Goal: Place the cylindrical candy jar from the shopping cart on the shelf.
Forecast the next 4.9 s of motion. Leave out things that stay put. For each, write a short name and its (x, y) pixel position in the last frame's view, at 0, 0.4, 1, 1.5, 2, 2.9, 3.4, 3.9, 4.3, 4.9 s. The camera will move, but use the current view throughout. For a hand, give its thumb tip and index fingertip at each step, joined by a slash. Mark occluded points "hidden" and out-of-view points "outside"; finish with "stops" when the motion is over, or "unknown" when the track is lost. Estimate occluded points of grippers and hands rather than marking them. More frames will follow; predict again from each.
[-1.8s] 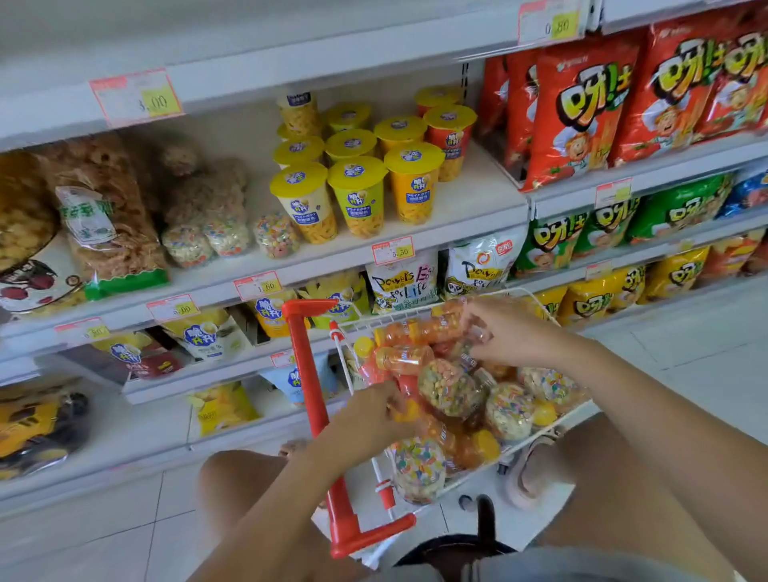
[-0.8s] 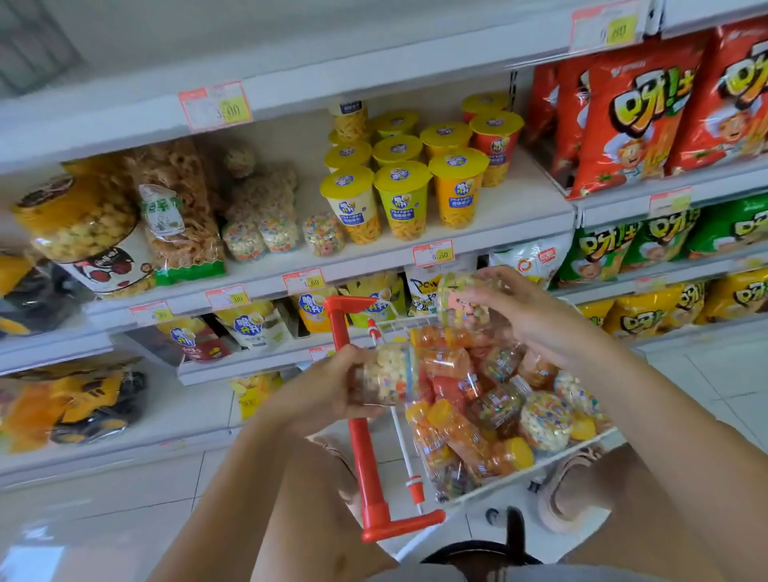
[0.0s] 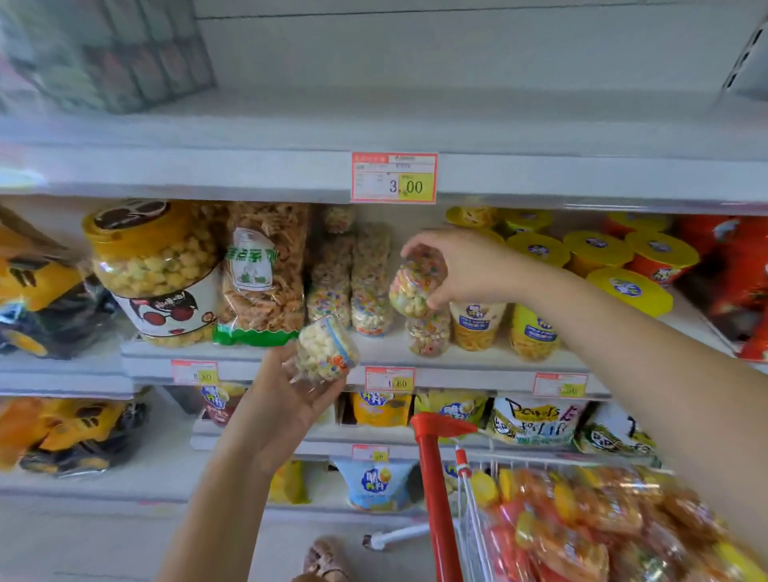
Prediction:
round jar of pastel candies: (416, 283) (412, 269) (410, 283) (406, 275) (411, 289) (405, 273) (419, 286) (421, 285) (426, 292) (422, 298)
round jar of white candies: (322, 352) (345, 338) stops
left hand: (302, 341)/(329, 338) (329, 324)/(350, 328) (330, 323)/(345, 324) (328, 324)/(345, 325) (328, 323)/(345, 324) (325, 322)/(344, 322) (324, 323)/(343, 321) (322, 323)/(343, 321) (322, 323)/(343, 322) (325, 326)/(345, 327)
right hand: (427, 305)/(400, 253) (412, 286)/(405, 235) (428, 290)/(398, 266) (380, 263)/(424, 261) (385, 274)/(428, 275) (385, 250)/(421, 254) (440, 286)/(402, 275) (422, 289)/(405, 270) (401, 288)/(432, 276) (395, 291)/(430, 277)

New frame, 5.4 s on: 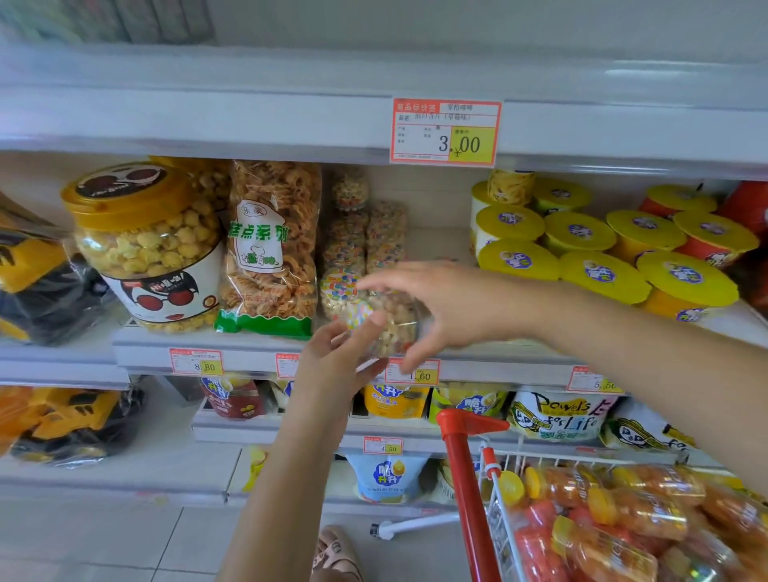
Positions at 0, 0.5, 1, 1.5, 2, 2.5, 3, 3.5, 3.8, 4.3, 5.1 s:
round jar of white candies: (384, 322) (409, 257) (395, 192) (389, 189) stops
round jar of white candies: hidden hidden hidden hidden outside outside outside outside (664, 495) (336, 343) (350, 211)
round jar of white candies: hidden hidden hidden hidden outside outside outside outside outside (424, 305) (396, 211)
left hand: (389, 309)/(364, 317) (376, 300)/(378, 272) (362, 315)/(365, 285) (359, 318)/(365, 284) (500, 443)/(471, 480) outside outside outside/(709, 485) (673, 461)/(610, 464) (333, 312)/(334, 335) (365, 219)/(327, 210)
right hand: (397, 373)/(355, 285) (384, 273)/(411, 230) (372, 201)/(408, 184) (375, 198)/(411, 189) (514, 358)/(567, 385) outside outside outside outside/(745, 415) (396, 329)/(415, 276) (385, 230)/(410, 197)

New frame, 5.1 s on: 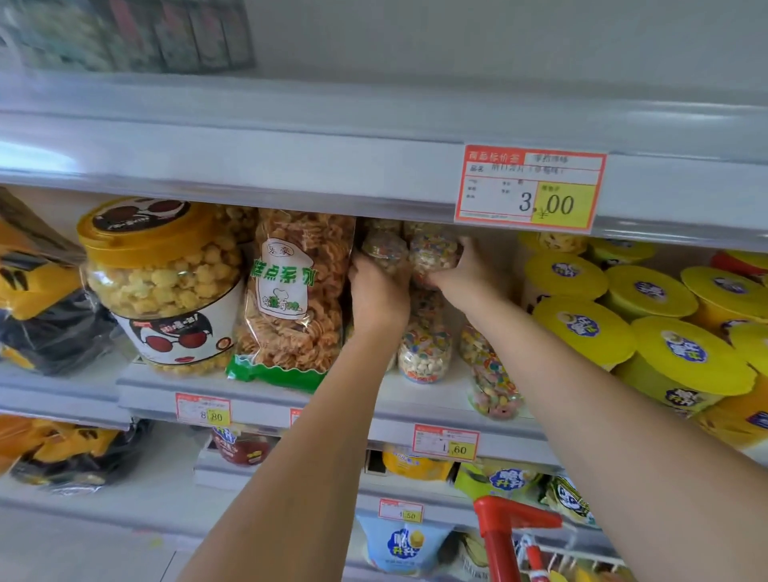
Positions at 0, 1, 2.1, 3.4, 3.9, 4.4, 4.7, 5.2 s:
round jar of white candies: (433, 252) (426, 248) (495, 289) stops
left hand: (400, 261)/(358, 248) (381, 264)/(376, 265) outside outside outside outside outside (720, 459)/(551, 422)
right hand: (421, 274)/(450, 238) (423, 265)/(450, 256) outside outside outside outside outside unknown

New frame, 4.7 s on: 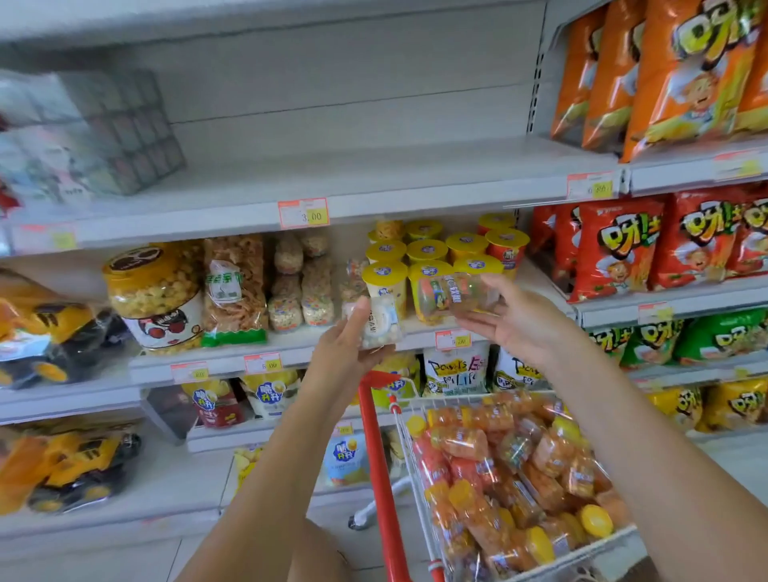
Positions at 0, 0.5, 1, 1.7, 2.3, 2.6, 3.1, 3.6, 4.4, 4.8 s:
square clear candy box: (376, 322) (260, 263) (132, 175) (6, 120) outside outside (0, 112) (10, 110) stops
cylindrical candy jar with silver lid: (456, 293) (338, 241) (182, 157) (145, 133) (159, 150) (162, 150) (168, 147) (230, 145) (441, 125) (425, 125)
left hand: (379, 312)/(385, 318) (288, 254)/(289, 270) (167, 197)/(115, 141) (26, 115)/outside (0, 94)/outside (2, 98)/outside outside (247, 173)/(239, 163) (398, 158)/(396, 171) (399, 156)/(403, 159)
right hand: (475, 277)/(469, 288) (311, 188)/(315, 216) (130, 170)/(157, 156) (100, 133)/(127, 111) (123, 153)/(152, 130) (126, 145)/(156, 129) (139, 121)/(158, 123) (199, 113)/(210, 122) (430, 140)/(443, 135) (415, 136)/(428, 131)

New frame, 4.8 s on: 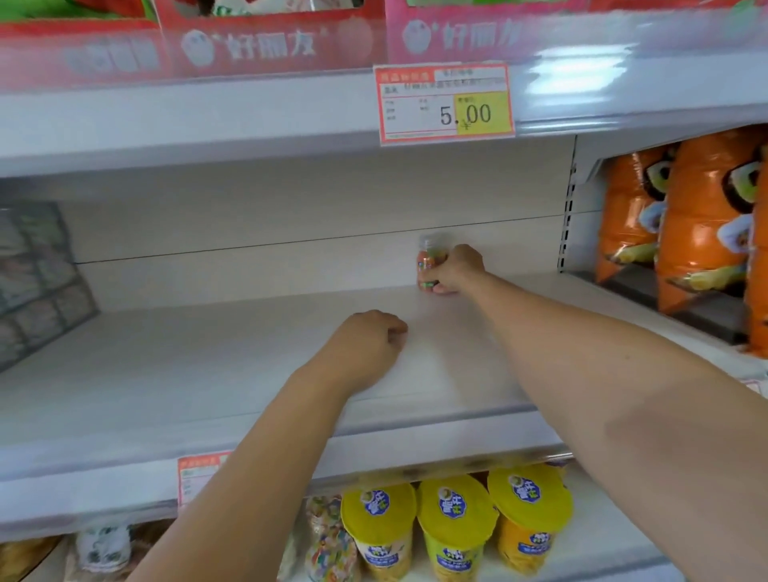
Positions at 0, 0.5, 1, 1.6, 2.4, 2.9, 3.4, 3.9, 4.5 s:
round jar of white candies: (205, 466) (205, 466) (205, 466) (205, 466) (205, 466) (205, 466) (206, 454) (212, 449) (227, 448)
round jar of white candies: (333, 461) (333, 461) (333, 461) (310, 450) (280, 435) (275, 432) (263, 435) stops
left hand: (399, 326)/(403, 323) (347, 330)/(324, 381) outside (225, 530)/(236, 493) (254, 479)/(243, 443) (249, 476)/(240, 486) (238, 469)/(212, 472) (241, 470)/(226, 496) (239, 497)/(223, 485)
right hand: (417, 279)/(434, 272) (369, 350)/(406, 363) outside (307, 448)/(313, 433) (266, 457)/(280, 425) (279, 447)/(293, 418) (250, 449)/(275, 417) (255, 461)/(269, 450) (274, 455)/(287, 446)

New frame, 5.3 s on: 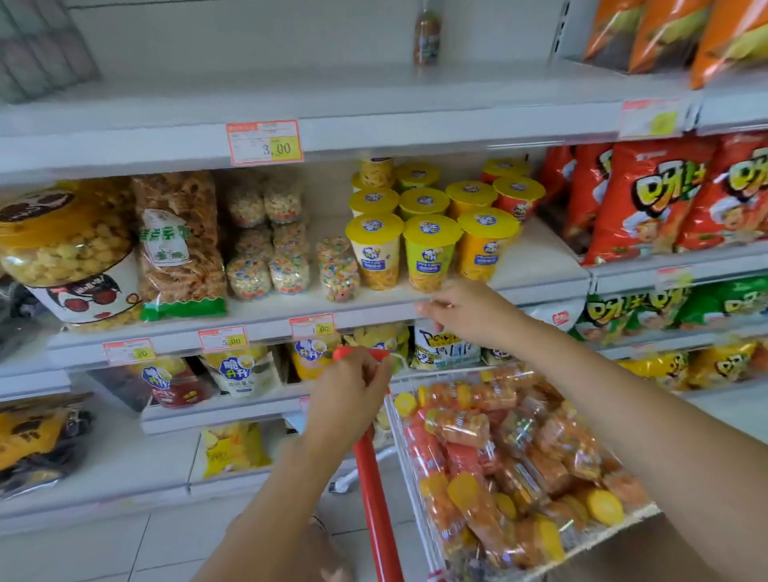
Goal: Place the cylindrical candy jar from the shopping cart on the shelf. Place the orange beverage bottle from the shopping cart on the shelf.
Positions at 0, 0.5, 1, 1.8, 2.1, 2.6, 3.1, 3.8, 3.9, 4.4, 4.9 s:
orange bottle with yellow cap: (457, 426) (457, 426) (457, 426) (511, 304) (597, 21) (538, 25) (537, 29) (530, 30) (531, 29) (541, 18) (541, 18)
orange bottle with yellow cap: (487, 396) (487, 396) (472, 399) (555, 279) outside (574, 32) (565, 29) (555, 29) (555, 29) (568, 17) (568, 17)
left hand: (388, 354)/(370, 379) (386, 442)/(406, 428) (390, 426)/(390, 425) (521, 301)/(519, 317) (621, 30)/(591, 38) (546, 39)/(538, 32) (542, 44)/(519, 43) (529, 54)/(502, 43) (530, 54)/(506, 46) (579, 42)/(556, 53) (549, 243)/(514, 272)
right hand: (415, 303)/(441, 333) (534, 400)/(532, 382) (480, 400)/(459, 382) (538, 299)/(547, 266) outside (554, 35)/(574, 16) (553, 28)/(572, 19) (569, 17)/outside (569, 20)/outside (597, 17)/(607, 4) (562, 286)/(583, 285)

